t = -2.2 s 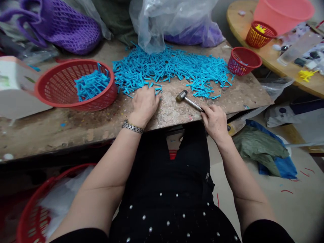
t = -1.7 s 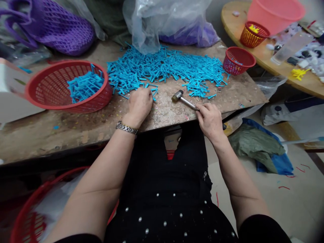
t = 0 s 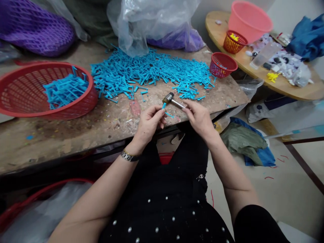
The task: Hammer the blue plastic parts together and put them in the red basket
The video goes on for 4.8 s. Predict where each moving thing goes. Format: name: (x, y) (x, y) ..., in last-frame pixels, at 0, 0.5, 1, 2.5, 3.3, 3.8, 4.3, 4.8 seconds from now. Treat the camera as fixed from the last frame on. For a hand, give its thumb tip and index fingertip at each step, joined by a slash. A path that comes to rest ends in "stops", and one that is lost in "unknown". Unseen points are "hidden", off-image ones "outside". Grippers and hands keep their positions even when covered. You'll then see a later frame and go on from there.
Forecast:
blue plastic part: (165, 108) (165, 109) (167, 110) (171, 115) (169, 116) (169, 116) (170, 117) (170, 113)
left hand: (168, 111)/(165, 112) (168, 111)/(165, 112) (169, 112)/(166, 114) (173, 116)/(173, 118) (171, 115)/(170, 119) (169, 116)/(170, 120) (169, 117)/(171, 122) (171, 118)/(171, 118)
right hand: (184, 108)/(180, 102) (205, 97)/(201, 99) (205, 97)/(202, 99) (180, 114)/(173, 110) (178, 118)/(171, 114) (177, 118)/(170, 115) (179, 120)/(171, 117) (177, 119)/(174, 111)

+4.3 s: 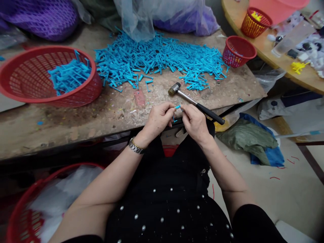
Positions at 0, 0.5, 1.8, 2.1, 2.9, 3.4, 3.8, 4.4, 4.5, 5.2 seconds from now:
small hammer with black handle: (196, 105) (196, 105) (195, 105) (192, 111) (203, 102) (193, 111) (193, 108) stops
blue plastic part: (176, 109) (176, 105) (168, 98) (168, 99) (167, 100) (167, 100) (158, 97) hidden hidden hidden
blue plastic part: (179, 106) (181, 105) (169, 94) (169, 95) (169, 94) (169, 95) (158, 90) hidden hidden hidden
left hand: (175, 109)/(176, 114) (176, 110)/(176, 110) (164, 95)/(164, 97) (165, 95)/(166, 97) (163, 97)/(164, 102) (163, 97)/(164, 101) (152, 94)/(155, 97) (74, 47)/(54, 34) (107, 61)/(101, 55) (145, 83)/(147, 84)
right hand: (185, 112)/(176, 109) (183, 112)/(180, 103) (196, 107)/(192, 106) (193, 112)/(187, 109) (205, 108)/(197, 92) (194, 112)/(188, 104) (193, 108)/(190, 101) (192, 106)/(188, 101) (192, 106)/(188, 101) (202, 98)/(198, 95)

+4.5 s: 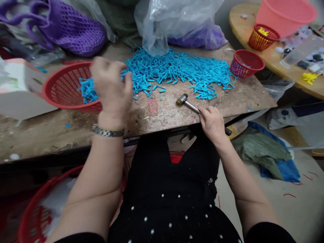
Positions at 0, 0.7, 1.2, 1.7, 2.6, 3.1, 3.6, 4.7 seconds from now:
blue plastic part: hidden (161, 94) (162, 93) (171, 105) (189, 121) (190, 122) (192, 117) (190, 115)
blue plastic part: hidden hidden hidden hidden (200, 107) (195, 112) (199, 107) (193, 114)
left hand: (129, 75)/(125, 69) (158, 92)/(159, 92) (160, 95)/(160, 96) (171, 105)/(169, 105) (194, 118)/(195, 116) (196, 117)/(193, 120) (191, 119)/(193, 118) (190, 116)/(189, 120)
right hand: (200, 114)/(197, 109) (211, 107)/(207, 104) (215, 100)/(210, 96) (213, 90)/(209, 92) (202, 101)/(201, 101) (193, 110)/(195, 106) (196, 108)/(198, 112) (197, 119)/(190, 116)

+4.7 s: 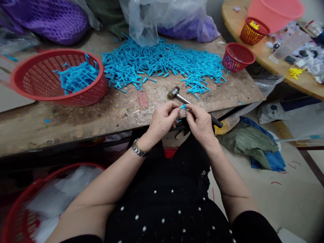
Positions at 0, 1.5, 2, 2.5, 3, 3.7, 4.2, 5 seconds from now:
small hammer with black handle: (195, 109) (195, 109) (195, 109) (196, 108) (198, 107) (195, 114) (206, 105) (195, 108)
blue plastic part: (181, 108) (182, 109) (178, 103) (166, 97) (169, 98) (171, 102) (172, 101) (167, 102)
blue plastic part: (185, 107) (185, 108) (183, 106) (165, 89) (169, 91) (171, 97) (173, 97) (166, 94)
left hand: (181, 109)/(181, 113) (182, 110)/(181, 113) (174, 108)/(174, 113) (161, 93)/(159, 99) (164, 93)/(165, 98) (169, 99)/(169, 103) (167, 100)/(168, 104) (160, 97)/(160, 105)
right hand: (188, 112)/(182, 109) (189, 114)/(184, 111) (188, 110)/(185, 105) (195, 109)/(194, 109) (198, 109)/(193, 107) (193, 115)/(189, 111) (205, 113)/(199, 97) (195, 110)/(193, 102)

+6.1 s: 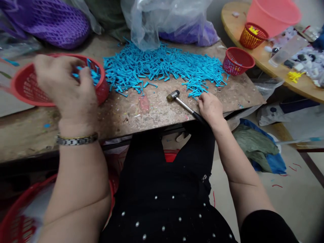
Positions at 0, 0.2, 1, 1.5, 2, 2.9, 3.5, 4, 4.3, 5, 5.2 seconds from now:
blue plastic part: hidden hidden (155, 85) (161, 88) (174, 109) (180, 113) (178, 110) (179, 112) stops
blue plastic part: hidden hidden (198, 99) (186, 102) (177, 102) (187, 104) (184, 107) (183, 109) stops
left hand: (83, 70)/(81, 64) (132, 86)/(134, 83) (148, 84)/(152, 88) (160, 89)/(160, 90) (180, 107)/(175, 107) (182, 116)/(184, 114) (177, 113)/(179, 120) (179, 115)/(179, 122) (179, 116)/(178, 124) stops
right hand: (200, 100)/(198, 101) (198, 100)/(197, 100) (201, 103)/(195, 102) (188, 108)/(187, 109) (178, 112)/(172, 110) (182, 108)/(186, 111) (187, 112)/(180, 108) (186, 114)/(180, 108) stops

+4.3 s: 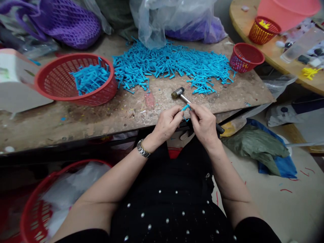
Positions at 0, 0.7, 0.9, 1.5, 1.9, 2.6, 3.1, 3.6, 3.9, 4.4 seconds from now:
small hammer with black handle: (197, 111) (197, 111) (197, 111) (197, 111) (197, 111) (196, 107) (196, 100) (194, 100) (202, 87) (198, 98)
blue plastic part: (184, 109) (184, 110) (184, 111) (181, 105) (177, 100) (168, 91) (174, 92) (172, 93) (173, 93) (171, 91)
blue plastic part: (188, 106) (187, 107) (187, 107) (187, 103) (183, 101) (168, 84) (174, 89) (172, 90) (174, 90) (172, 87)
left hand: (183, 112)/(182, 120) (183, 113)/(181, 120) (182, 113)/(181, 120) (183, 108)/(183, 112) (176, 104)/(175, 109) (165, 87)/(165, 91) (170, 90)/(170, 94) (168, 92)/(170, 96) stops
right hand: (191, 111)/(185, 105) (191, 112)/(184, 107) (190, 112)/(184, 107) (191, 109)/(185, 104) (186, 106)/(184, 103) (196, 107)/(195, 108) (194, 100)/(188, 95) (192, 101)/(187, 93) (200, 90)/(194, 74) (197, 99)/(193, 88)

